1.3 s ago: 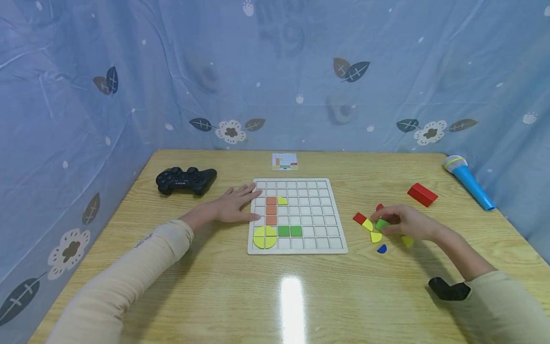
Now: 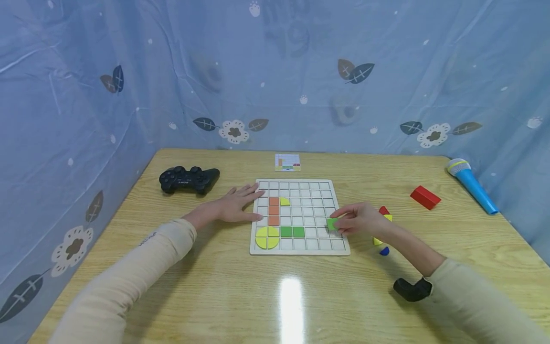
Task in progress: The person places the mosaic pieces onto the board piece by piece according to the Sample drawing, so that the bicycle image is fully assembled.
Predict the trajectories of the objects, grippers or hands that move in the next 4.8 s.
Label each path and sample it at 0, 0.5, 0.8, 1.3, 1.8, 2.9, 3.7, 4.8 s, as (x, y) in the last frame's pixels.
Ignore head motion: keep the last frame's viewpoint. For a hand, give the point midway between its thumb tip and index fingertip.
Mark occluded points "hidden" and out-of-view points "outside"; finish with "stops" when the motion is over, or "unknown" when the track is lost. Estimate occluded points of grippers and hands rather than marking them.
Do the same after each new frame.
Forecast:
green square tile: (333, 224) (315, 229) (311, 231) stops
blue semicircle tile: (384, 251) (384, 251) (384, 251) (384, 251) (384, 251) (382, 249) (384, 247) (351, 237)
right hand: (335, 224) (319, 229) (315, 231) (316, 226) (351, 218) (387, 246) (382, 244) (355, 239)

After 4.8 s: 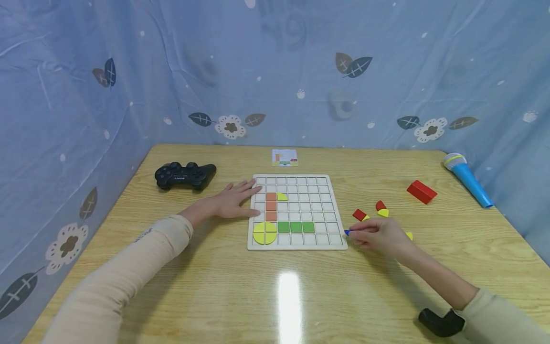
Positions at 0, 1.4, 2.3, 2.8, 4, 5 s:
blue semicircle tile: (348, 232) (298, 237) stops
right hand: (352, 234) (302, 239) (298, 231) (304, 229) (377, 214) (372, 233)

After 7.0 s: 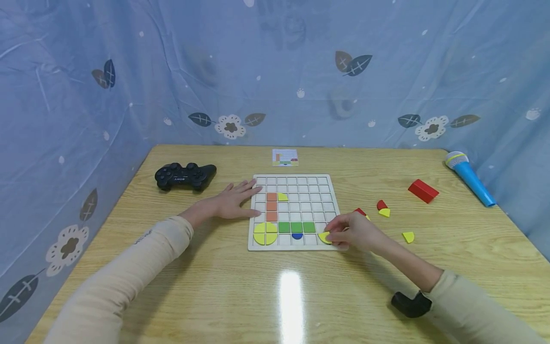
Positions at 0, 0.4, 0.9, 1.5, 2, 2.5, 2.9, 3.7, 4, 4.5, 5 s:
yellow quarter-circle tile: (368, 218) (368, 218) (368, 218) (368, 218) (368, 218) (365, 220) (364, 219) (351, 227) (343, 234) (335, 238) (335, 238)
right hand: (329, 237) (329, 233) (327, 229) (358, 222) (372, 214) (367, 219) (366, 220) (355, 226) (346, 233) (340, 235) (342, 230)

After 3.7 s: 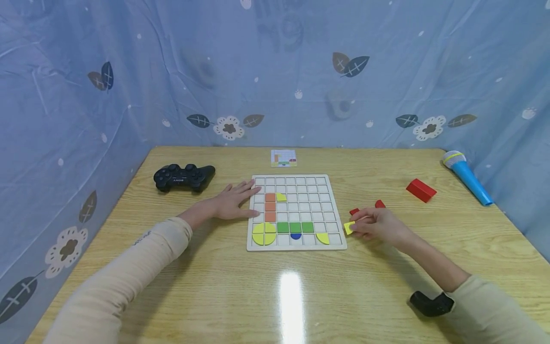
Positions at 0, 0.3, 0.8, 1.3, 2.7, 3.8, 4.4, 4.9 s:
yellow quarter-circle tile: (349, 227) (341, 234) (334, 238) stops
yellow quarter-circle tile: (407, 236) (407, 236) (407, 236) (407, 236) (407, 236) (397, 233) (392, 233) (392, 232)
right hand: (353, 226) (345, 233) (339, 235) (340, 230) (416, 220) (397, 234) (391, 232) (389, 231)

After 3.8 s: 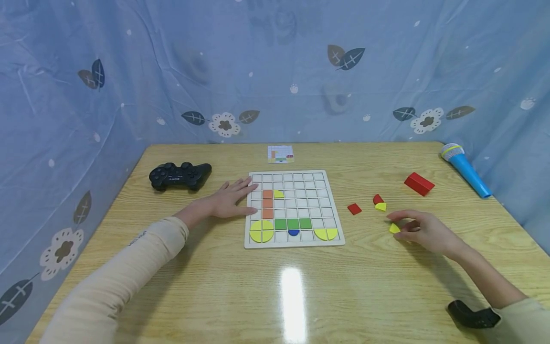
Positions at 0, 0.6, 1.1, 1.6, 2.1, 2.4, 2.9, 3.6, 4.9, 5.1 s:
yellow quarter-circle tile: (394, 228) (390, 228) (390, 227) (390, 222) (370, 214) (355, 213) (338, 214) (324, 216) (320, 224) (320, 224)
right hand: (395, 228) (389, 227) (387, 226) (388, 224) (371, 214) (358, 215) (340, 214) (326, 217) (313, 218) (315, 208)

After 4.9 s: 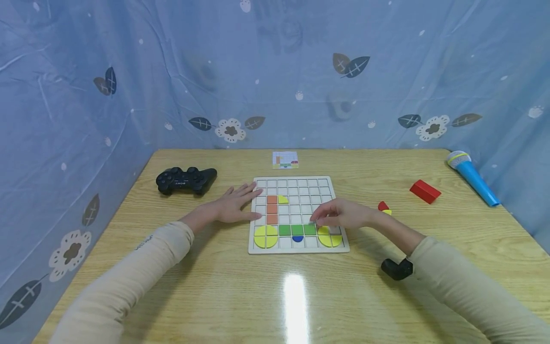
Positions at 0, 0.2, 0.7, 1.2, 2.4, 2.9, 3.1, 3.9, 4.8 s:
yellow quarter-circle tile: (388, 212) (388, 212) (388, 212) (388, 212) (379, 221) (381, 219) (381, 214) (364, 215) (337, 227)
right hand: (317, 223) (319, 213) (355, 187) (387, 193) (380, 219) (379, 219) (381, 218) (365, 217) (337, 227)

